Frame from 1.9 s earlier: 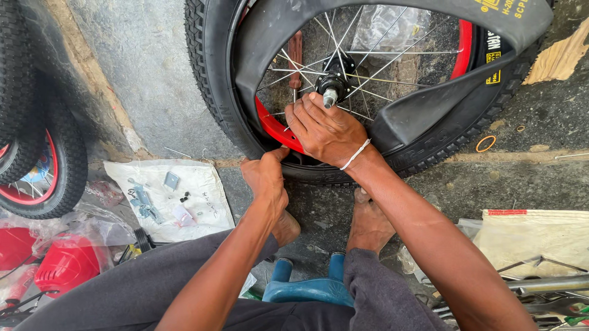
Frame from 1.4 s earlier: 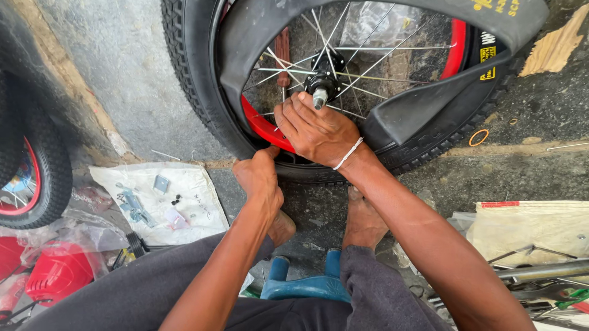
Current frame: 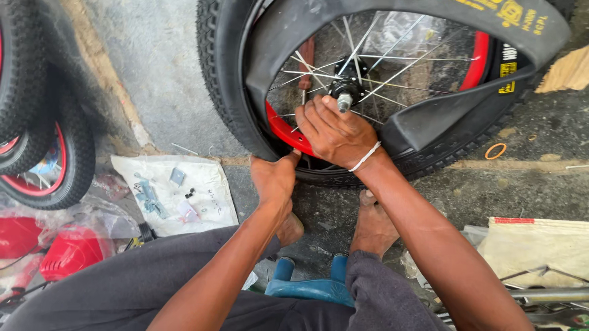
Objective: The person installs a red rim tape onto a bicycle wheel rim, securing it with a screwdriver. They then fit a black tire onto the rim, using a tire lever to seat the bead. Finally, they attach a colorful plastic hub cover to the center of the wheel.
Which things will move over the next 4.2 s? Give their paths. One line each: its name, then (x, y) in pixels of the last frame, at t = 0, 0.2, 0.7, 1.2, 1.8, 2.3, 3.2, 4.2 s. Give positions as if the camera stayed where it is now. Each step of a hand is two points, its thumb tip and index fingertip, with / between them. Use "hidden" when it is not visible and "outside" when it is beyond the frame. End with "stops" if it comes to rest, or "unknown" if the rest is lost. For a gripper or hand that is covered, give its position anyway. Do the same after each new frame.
left hand: (296, 150)/(271, 143) (297, 148)/(272, 146) (292, 149)/(276, 155) (291, 148)/(280, 143) (292, 145)/(282, 139) (294, 148)/(283, 156) (293, 148)/(274, 159) (296, 148)/(285, 147)

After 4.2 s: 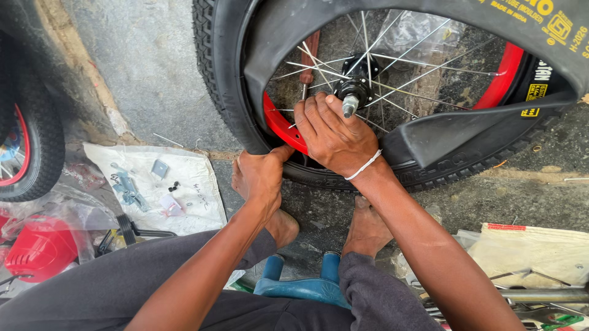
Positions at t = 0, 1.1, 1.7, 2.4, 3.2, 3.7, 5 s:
red-rimmed bicycle wheel with black tire: (357, 79) (364, 70) (375, 76) (358, 80) (358, 78) (355, 85) (352, 79)
black inner tube with yellow lettering: (437, 136) (437, 136) (442, 137) (445, 123) (452, 124) (456, 132) (447, 126)
left hand: (293, 149)/(281, 146) (294, 132)/(288, 145) (289, 132)/(274, 134) (300, 155)/(295, 150) (282, 162)/(293, 145) (288, 171)/(302, 153) (295, 164)/(307, 143)
right hand: (305, 116)/(305, 101) (272, 104)/(288, 75) (286, 47)/(289, 65) (316, 194)/(320, 169) (319, 185)/(315, 151) (322, 187)/(316, 155) (322, 189)/(318, 155)

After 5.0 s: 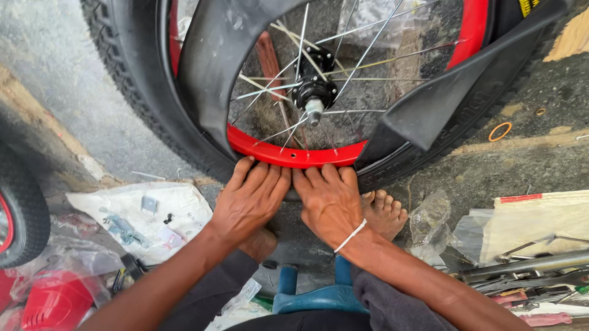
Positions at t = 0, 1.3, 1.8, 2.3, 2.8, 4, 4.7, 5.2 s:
red-rimmed bicycle wheel with black tire: (315, 81) (313, 89) (309, 83) (310, 81) (307, 75) (299, 53) (254, 94) (312, 65)
black inner tube with yellow lettering: (425, 112) (424, 110) (424, 104) (420, 109) (419, 87) (407, 29) (155, 84) (408, 42)
left hand: (276, 185)/(284, 161) (277, 191)/(280, 183) (281, 189)/(284, 170) (281, 187)/(286, 169) (278, 187)/(277, 171) (294, 179)/(295, 147) (317, 210)/(270, 173) (298, 166)/(298, 146)
right hand: (311, 202)/(298, 169) (311, 202)/(297, 175) (311, 201)/(304, 173) (315, 210)/(312, 174) (327, 209)/(354, 170) (331, 214)/(330, 209) (357, 193)/(367, 176) (324, 206)/(328, 162)

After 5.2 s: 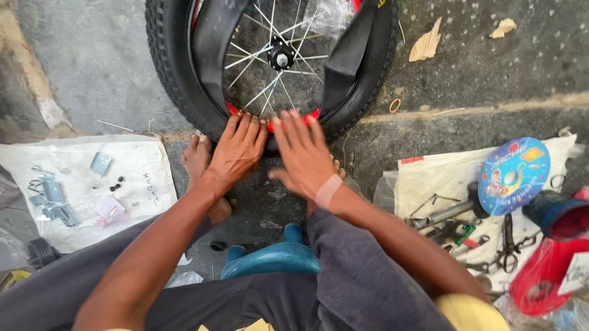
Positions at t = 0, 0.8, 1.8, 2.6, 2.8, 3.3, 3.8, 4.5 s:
red-rimmed bicycle wheel with black tire: (281, 55) (265, 48) (276, 34) (278, 32) (278, 32) (261, 35) (256, 31) (259, 27)
black inner tube with yellow lettering: (345, 63) (338, 50) (360, 18) (361, 14) (361, 11) (342, 17) (334, 17) (335, 14)
left hand: (260, 142)/(262, 119) (257, 160)/(262, 116) (275, 135)/(274, 126) (274, 134)/(272, 121) (280, 152)/(270, 126) (261, 107)/(258, 95) (267, 104)/(253, 90) (272, 97)/(241, 86)
right hand: (280, 177)/(287, 128) (419, 88)/(424, 76) (270, 105)/(271, 101) (270, 106)/(290, 102) (280, 108)/(278, 105) (280, 89)/(278, 83) (281, 86)/(279, 78) (281, 86)/(279, 78)

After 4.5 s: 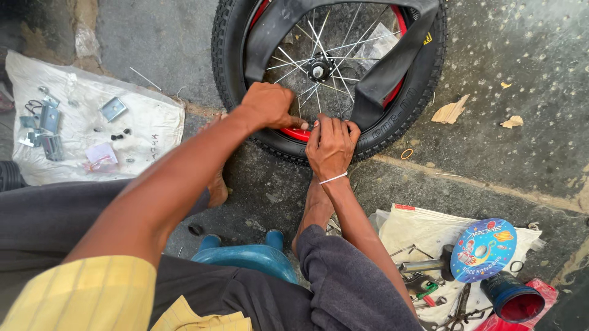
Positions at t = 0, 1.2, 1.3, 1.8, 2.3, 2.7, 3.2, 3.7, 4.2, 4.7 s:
black inner tube with yellow lettering: (377, 85) (387, 85) (379, 84) (384, 87) (380, 86) (383, 85) (385, 80) (391, 46) (265, 93) (268, 92)
left hand: (301, 127)/(277, 106) (298, 130)/(282, 105) (299, 131)/(286, 105) (300, 126)/(284, 100) (286, 125)/(288, 101) (296, 163)/(291, 144) (297, 162)/(298, 150) (350, 160)/(350, 137) (292, 131)/(305, 119) (302, 141)/(308, 132)
right hand: (319, 122)/(319, 115) (311, 122)/(315, 127) (311, 122)/(314, 126) (311, 119)/(315, 125) (318, 124)/(317, 118) (308, 132)/(290, 117) (300, 131)/(289, 111) (329, 107)/(335, 96) (335, 129)/(341, 122) (333, 132)/(338, 121)

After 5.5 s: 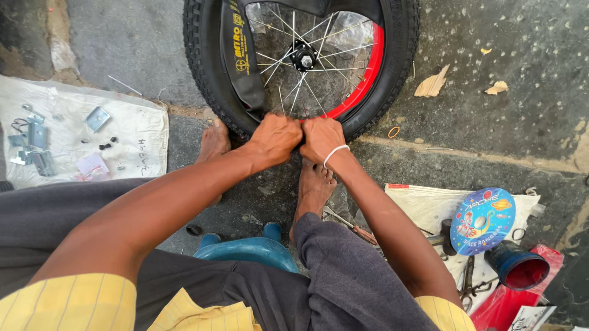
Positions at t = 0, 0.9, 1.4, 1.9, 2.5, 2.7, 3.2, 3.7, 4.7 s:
red-rimmed bicycle wheel with black tire: (304, 57) (349, 44) (344, 57) (293, 12) (283, 0) (293, 12) (296, 19) (299, 22) (308, 38)
black inner tube with yellow lettering: (248, 83) (411, 47) (395, 70) (338, 53) (350, 32) (357, 49) (356, 53) (356, 56) (246, 18)
left hand: (285, 145)/(288, 136) (272, 94)/(271, 91) (265, 116)/(276, 108) (228, 70)/(253, 38) (255, 119)/(267, 89) (256, 119)/(266, 88) (255, 121)/(267, 102) (260, 122)/(269, 102) (299, 101)/(305, 96)
right hand: (310, 146)/(312, 138) (335, 141)/(337, 129) (301, 135)/(305, 110) (319, 94)/(304, 74) (314, 86)/(307, 74) (301, 122)/(306, 97) (301, 122)/(301, 113) (302, 132)/(295, 111) (329, 137)/(335, 102)

